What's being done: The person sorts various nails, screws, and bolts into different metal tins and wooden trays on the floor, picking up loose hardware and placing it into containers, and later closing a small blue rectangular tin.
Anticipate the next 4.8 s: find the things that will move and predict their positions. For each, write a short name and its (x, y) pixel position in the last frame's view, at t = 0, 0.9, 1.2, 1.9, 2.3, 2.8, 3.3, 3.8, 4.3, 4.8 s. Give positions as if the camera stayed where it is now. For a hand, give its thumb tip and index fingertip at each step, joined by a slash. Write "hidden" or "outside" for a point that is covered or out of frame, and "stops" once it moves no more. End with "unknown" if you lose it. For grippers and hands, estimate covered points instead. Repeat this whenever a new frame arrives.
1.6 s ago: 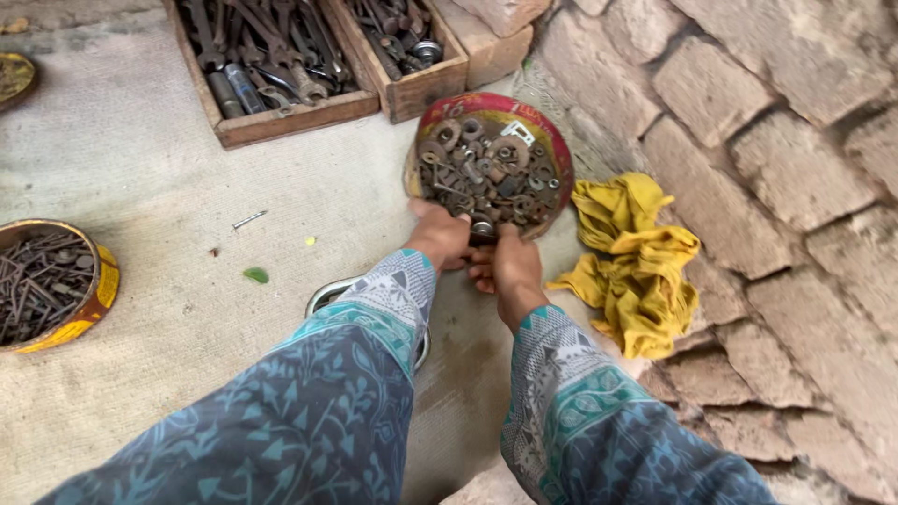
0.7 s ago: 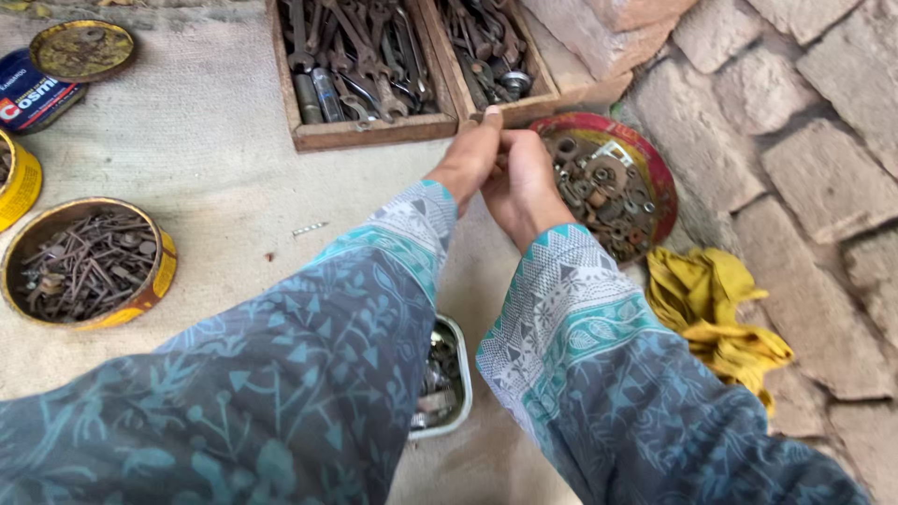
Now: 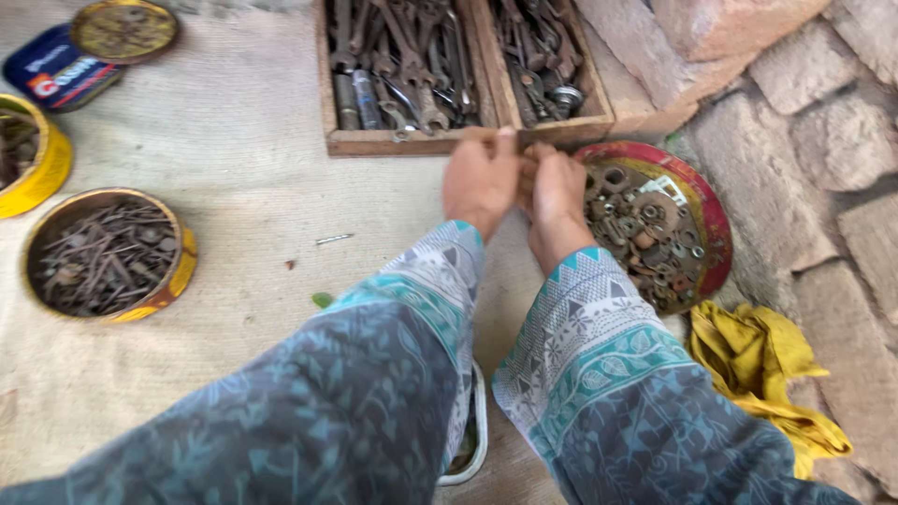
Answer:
wide wooden tray of wrenches: (404, 73) (391, 79) (391, 93) (364, 68) stops
small silver screw: (334, 238) (334, 238) (334, 238) (334, 238) (334, 238) (331, 239) outside hidden hidden hidden
left hand: (507, 133)/(497, 147) (361, 140)/(329, 183) (370, 162)/(347, 194) (224, 334)/(250, 351) (251, 327)/(264, 345) (282, 278)/(281, 295) outside outside outside outside
right hand: (541, 138)/(521, 146) (467, 151)/(449, 169) (469, 161)/(455, 194) (337, 306)/(337, 302) (332, 280)/(335, 263) (330, 236)/(339, 233) outside outside outside (113, 189)/(128, 195)

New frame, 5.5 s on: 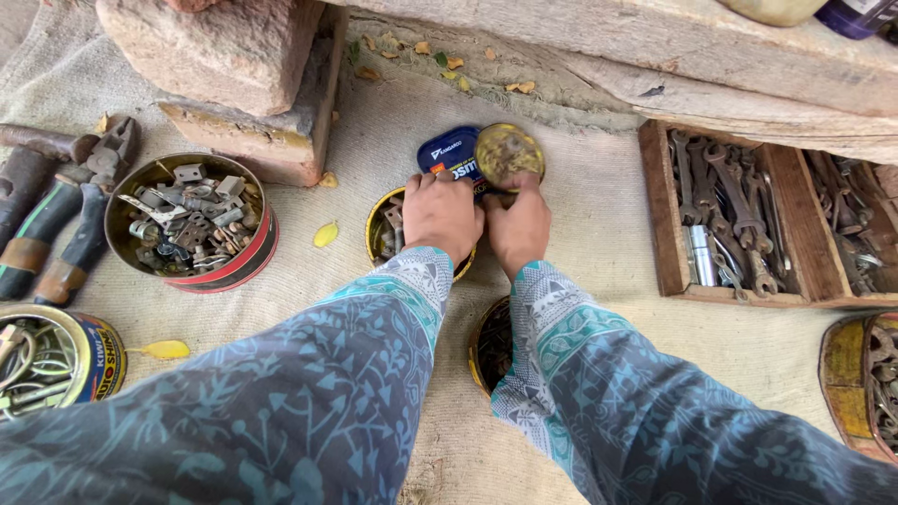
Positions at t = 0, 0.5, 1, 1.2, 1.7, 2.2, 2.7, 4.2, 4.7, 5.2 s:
rusty round yellow lid: (508, 154) (436, 206) (176, 429) (102, 459) (200, 479) outside (823, 426) (373, 422) (318, 377) (318, 372)
left hand: (474, 207)/(461, 198) (393, 175)/(422, 189) (120, 368)/(241, 342) outside/(163, 376) (149, 399)/(269, 379) (488, 409)/(543, 412) (754, 358)/(784, 368) (320, 349)/(306, 331) (303, 337)/(292, 309) (309, 316)/(298, 296)
right hand: (490, 197)/(508, 185) (440, 255)/(458, 242) (191, 363)/(247, 334) (131, 376)/(193, 358) (245, 379)/(281, 381) (532, 408)/(555, 404) (846, 400)/(866, 404) (412, 369)/(433, 365) (385, 345)/(408, 327) (391, 310)/(425, 301)

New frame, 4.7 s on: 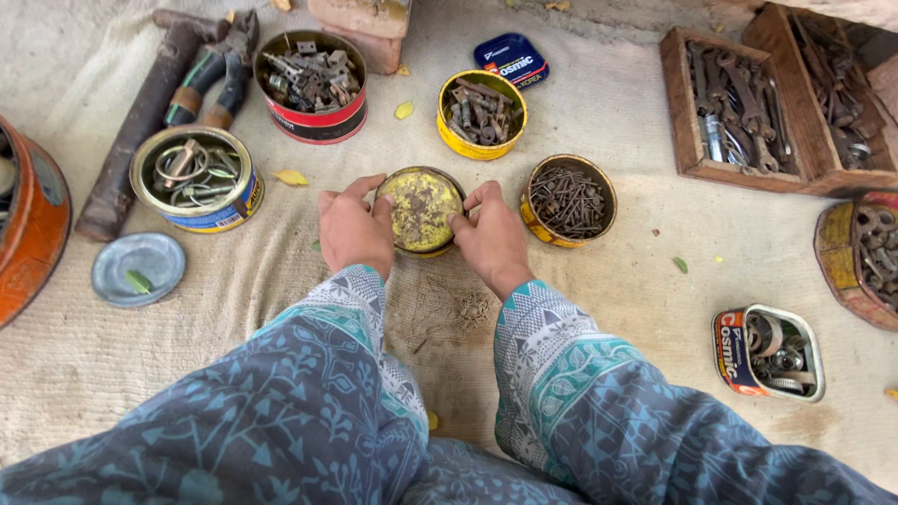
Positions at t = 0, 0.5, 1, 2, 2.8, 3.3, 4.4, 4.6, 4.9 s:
rusty round yellow lid: (420, 209) (422, 202) (433, 185) hidden (405, 220) stops
blue Cosmic tin lid: (511, 60) (511, 60) (511, 60) (514, 64) (604, 183) (664, 282) (668, 293) (660, 281) (668, 288)
left hand: (387, 203)/(378, 180) (392, 187)/(381, 171) (412, 154)/(402, 165) (506, 124)/(487, 77) (562, 142)/(544, 153) (607, 268)/(598, 271) (618, 292)/(601, 294) (609, 283)/(598, 290) (614, 283)/(605, 296)
right hand: (452, 220)/(473, 207) (464, 185)/(489, 184) (443, 162)/(453, 170) (514, 96)/(529, 133) (601, 217)/(585, 235) (730, 309)/(759, 300) (738, 315)/(739, 304) (761, 351)/(763, 343) (742, 322)/(743, 316)

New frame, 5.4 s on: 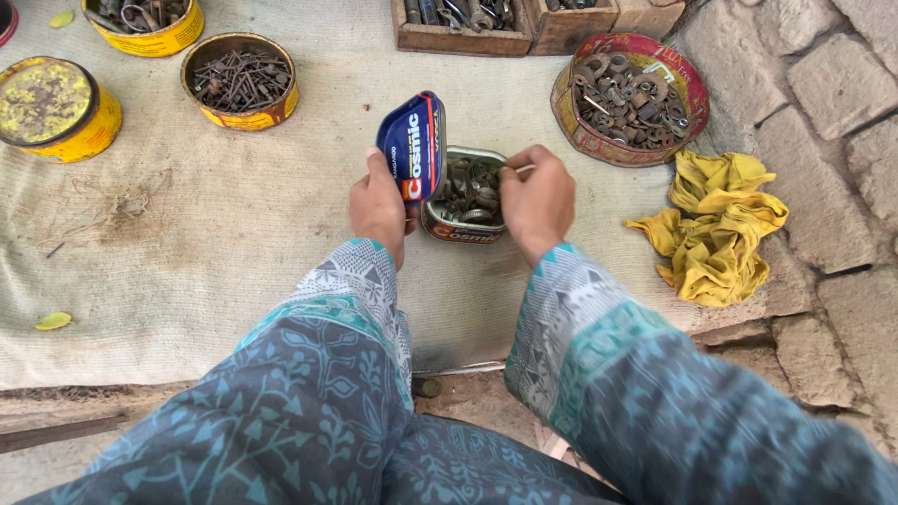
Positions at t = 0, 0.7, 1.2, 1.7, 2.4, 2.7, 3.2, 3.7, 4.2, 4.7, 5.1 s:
blue Cosmic tin lid: (413, 146) (488, 243) (460, 239) (444, 243) (433, 256) (442, 266) (437, 281) (439, 272) (432, 256) (425, 236) (460, 241)
metal hose clamp: hidden (556, 196) (531, 189) (499, 186) (478, 209) (483, 206) hidden hidden hidden hidden hidden
left hand: (366, 152)/(403, 181) (493, 184)/(485, 177) (457, 190)/(446, 186) (434, 195)/(423, 192) (427, 203)/(415, 201) (441, 203)/(428, 199) (444, 214)/(435, 208) (443, 213)/(438, 205) (436, 197)/(433, 190) (437, 197)/(438, 190) (456, 208)/(430, 181)
right hand: (508, 172)/(508, 170) (574, 202)/(575, 199) (551, 193)/(552, 191) (523, 188)/(524, 181) (479, 217)/(483, 211) (494, 210)/(500, 189) (481, 198)/(482, 193) (501, 201)/(500, 195) (456, 213)/(465, 208) (460, 208)/(465, 208) (478, 213)/(477, 200)

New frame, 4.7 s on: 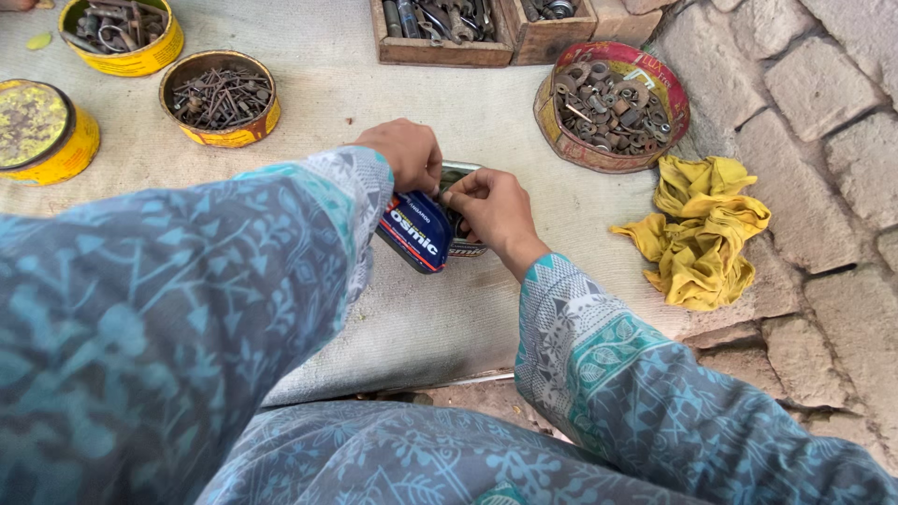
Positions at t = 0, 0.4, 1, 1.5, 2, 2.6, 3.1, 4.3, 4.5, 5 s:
blue Cosmic tin lid: (415, 230) (451, 234) (450, 189) (474, 180) (474, 182) (516, 69) (520, 54) (475, 75) (478, 76) (488, 91)
rectangular tin of hose clamps: (460, 208) (460, 208) (460, 208) (460, 208) (498, 165) (540, 24) outside (522, 36) stops
left hand: (426, 191)/(427, 183) (445, 201)/(419, 175) (421, 115)/(406, 139) (454, 161)/(437, 133) (440, 160)/(443, 140) (486, 71)/(479, 44) (509, 63)/(473, 29) (435, 56)/(440, 52) (439, 54)/(441, 52) (458, 63)/(472, 62)
right hand: (449, 200)/(454, 201) (467, 205)/(467, 192) (480, 169)/(486, 175) (506, 182)/(522, 185) (508, 184)/(514, 176) (557, 59)/(565, 70) (540, 72)/(556, 52) (525, 51)/(523, 45) (529, 60)/(526, 57) (523, 55)/(524, 49)

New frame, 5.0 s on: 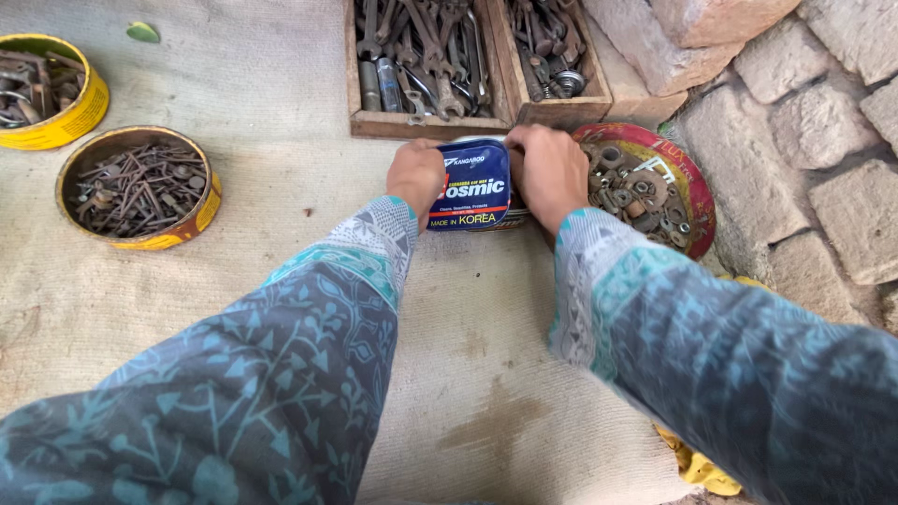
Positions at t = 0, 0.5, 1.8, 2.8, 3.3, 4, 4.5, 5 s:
blue Cosmic tin lid: (467, 184) (449, 185) (429, 152) (429, 154) (427, 159) (431, 165) (436, 162) (434, 156)
left hand: (431, 154)/(449, 150) (408, 161)/(434, 157) (369, 138)/(381, 140) (367, 136)/(385, 140) (364, 143)/(378, 146) (369, 149)/(386, 155) (373, 145)/(388, 150) (368, 138)/(384, 141)
right hand: (506, 154)/(509, 146) (504, 152)/(503, 145) (509, 155)/(508, 145) (512, 185)/(509, 175) (500, 166)/(502, 159) (510, 200)/(511, 191) (498, 206)/(503, 165) (487, 201)/(506, 173)

